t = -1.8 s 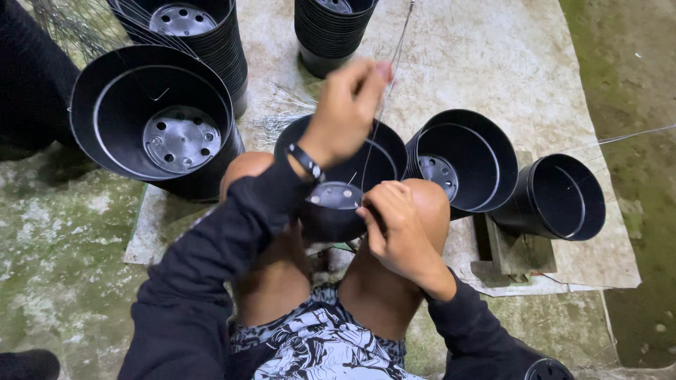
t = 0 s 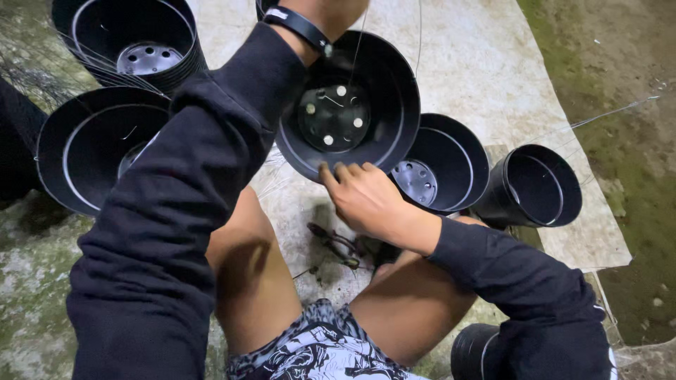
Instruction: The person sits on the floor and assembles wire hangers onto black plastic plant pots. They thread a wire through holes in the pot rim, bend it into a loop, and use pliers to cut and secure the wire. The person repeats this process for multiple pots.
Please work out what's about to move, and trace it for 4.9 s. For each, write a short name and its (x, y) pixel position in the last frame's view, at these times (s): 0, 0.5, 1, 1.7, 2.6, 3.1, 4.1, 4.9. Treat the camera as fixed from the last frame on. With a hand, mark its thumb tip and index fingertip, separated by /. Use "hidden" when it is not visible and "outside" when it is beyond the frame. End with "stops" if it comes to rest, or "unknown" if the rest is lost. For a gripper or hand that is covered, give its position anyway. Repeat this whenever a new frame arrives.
black plastic pot with wire hanger: (346, 108) (331, 150) (539, 125) (582, 178) (623, 181) (554, 187) (554, 180) (554, 180)
right hand: (343, 198)/(328, 165) (350, 222)/(318, 208) (522, 208)/(508, 185) (539, 212)/(548, 199) (571, 217)/(582, 208) (520, 205)/(527, 210) (423, 146)/(424, 132) (427, 156)/(423, 148)

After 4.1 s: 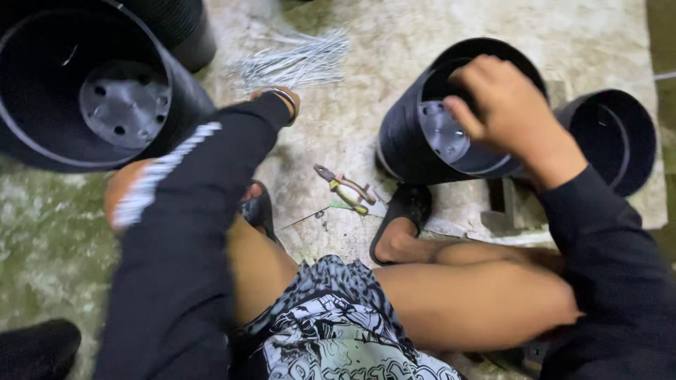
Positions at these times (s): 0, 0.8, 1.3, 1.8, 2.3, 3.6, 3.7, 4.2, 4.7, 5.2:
thin silver wire strands: hidden hidden outside (326, 46) (373, 72) (346, 53) (344, 52) (338, 46) (334, 46) (338, 56)
left hand: (297, 121)/(285, 110) (259, 151)/(258, 145) (339, 48)/(342, 39) (335, 54)/(336, 49) (398, 95)/(407, 89) (380, 84)/(378, 85) (377, 82)/(375, 83) (362, 69)/(363, 72) (353, 65)/(358, 66) (342, 53)/(346, 53)
right hand: (458, 104)/(462, 83) (460, 119)/(457, 108) (415, 145)/(415, 118) (424, 121)/(416, 127) (421, 123)/(412, 121) (401, 136)/(409, 135) (399, 137)/(408, 133) (403, 137)/(410, 136) (396, 136)/(415, 138) (404, 139)/(420, 140)

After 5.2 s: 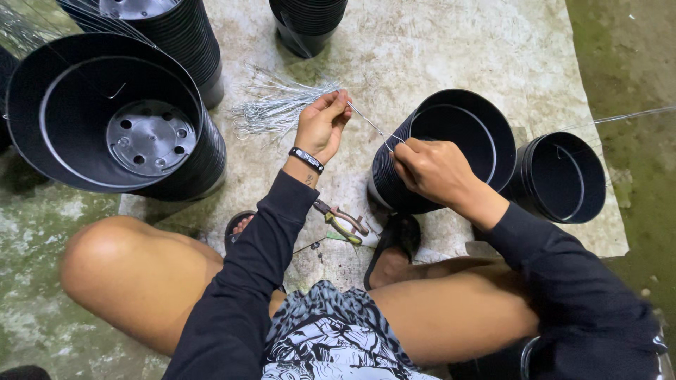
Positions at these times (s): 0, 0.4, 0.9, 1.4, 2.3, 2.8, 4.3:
thin silver wire strands: (340, 97) (350, 91) (350, 94) (347, 85) (342, 99) (338, 97) (348, 126)
left hand: (341, 96)/(344, 97) (365, 114)/(365, 112) (379, 126)/(381, 128) (376, 125)/(375, 127) (349, 104)/(350, 107) (325, 86)/(326, 90) (279, 64)/(279, 68)
right hand: (393, 160)/(406, 161) (391, 161)/(403, 166) (386, 162)/(401, 166) (380, 161)/(391, 172) (388, 171)/(407, 181) (405, 174)/(428, 187) (424, 199)/(446, 209)

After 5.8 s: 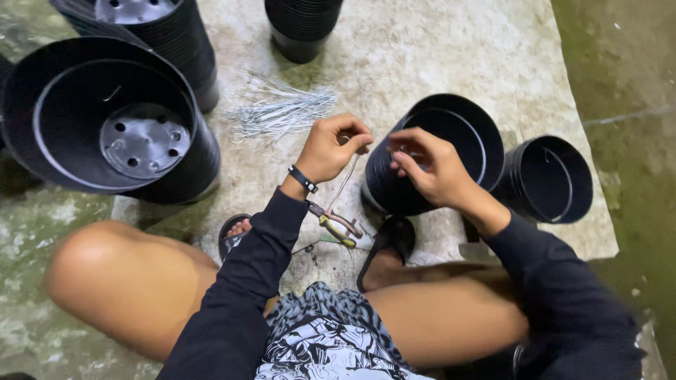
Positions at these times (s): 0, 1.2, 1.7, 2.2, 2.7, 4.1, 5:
thin silver wire strands: (346, 177) (365, 168) (361, 168) (341, 183) (312, 181) (298, 208) (299, 205)
pliers with yellow and red handles: (334, 224) (334, 224) (334, 224) (334, 224) (326, 217) (318, 219) (314, 216)
left hand: (367, 137)/(366, 138) (383, 153)/(381, 152) (380, 160)/(377, 161) (368, 152)/(367, 151) (319, 173)/(317, 173) (296, 200)/(302, 203) (305, 200)/(304, 201)
right hand: (395, 157)/(391, 141) (390, 148)/(394, 147) (387, 154)/(390, 152) (380, 184)/(384, 179) (331, 240)/(339, 219) (315, 229)/(310, 227) (309, 227)/(308, 218)

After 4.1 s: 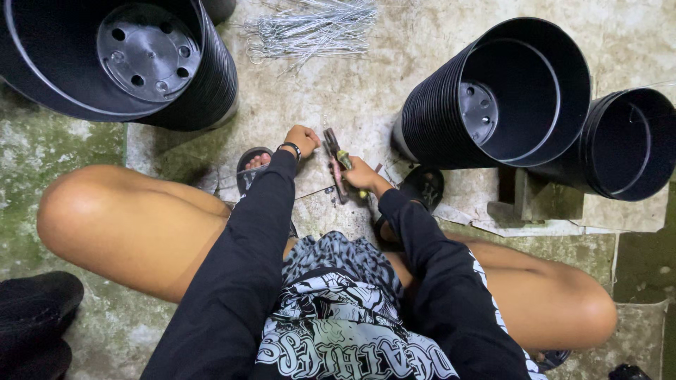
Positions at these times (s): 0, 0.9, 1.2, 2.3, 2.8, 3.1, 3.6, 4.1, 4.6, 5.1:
thin silver wire strands: (319, 146) (320, 144) (322, 146) (325, 144) (326, 144) (326, 143) (329, 146) (328, 138) (329, 135) (346, 104)
pliers with yellow and red handles: (340, 161) (336, 158) (338, 159) (335, 156) (337, 156) (336, 156) (340, 159) (340, 153) (351, 151) (380, 180)
left hand: (318, 137)/(323, 141) (328, 138)/(326, 139) (329, 140)/(328, 141) (330, 141)/(329, 139) (331, 140)/(331, 139) (332, 140)/(331, 140) (335, 142)/(334, 142) (334, 136)/(333, 135) (337, 131)/(334, 130) (351, 102)/(347, 101)
right hand: (336, 172)/(330, 169) (330, 169)/(329, 158) (331, 165)/(329, 161) (323, 161)/(329, 161) (324, 159)/(331, 159) (324, 157)/(331, 159) (328, 158)/(333, 159) (329, 155)/(333, 156) (347, 156)/(363, 144) (350, 104)/(351, 99)

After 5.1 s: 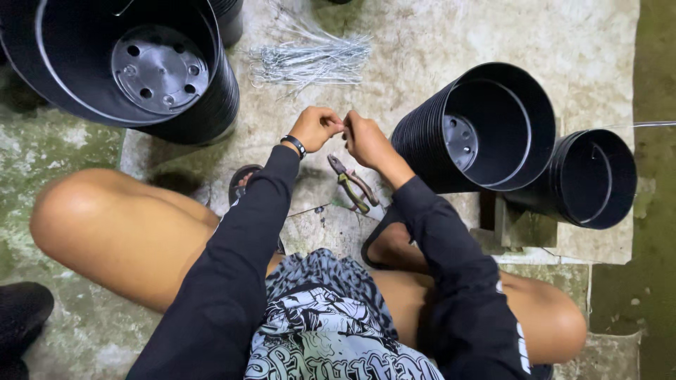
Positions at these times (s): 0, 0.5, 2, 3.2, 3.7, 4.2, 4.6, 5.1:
thin silver wire strands: (340, 128) (322, 140) (331, 154) (323, 157) (323, 155) (323, 143) (326, 107) (412, 76)
left hand: (344, 127)/(341, 125) (390, 134)/(388, 129) (405, 185)/(402, 181) (401, 180)/(399, 177) (401, 176)/(395, 174) (401, 161)/(396, 157) (412, 122)/(406, 121) (425, 81)/(417, 83)
right hand: (344, 128)/(345, 123) (405, 133)/(408, 129) (416, 180)/(413, 197) (408, 180)/(413, 197) (408, 178)/(413, 196) (407, 164)/(417, 181) (419, 128)/(423, 131) (495, 72)/(507, 79)

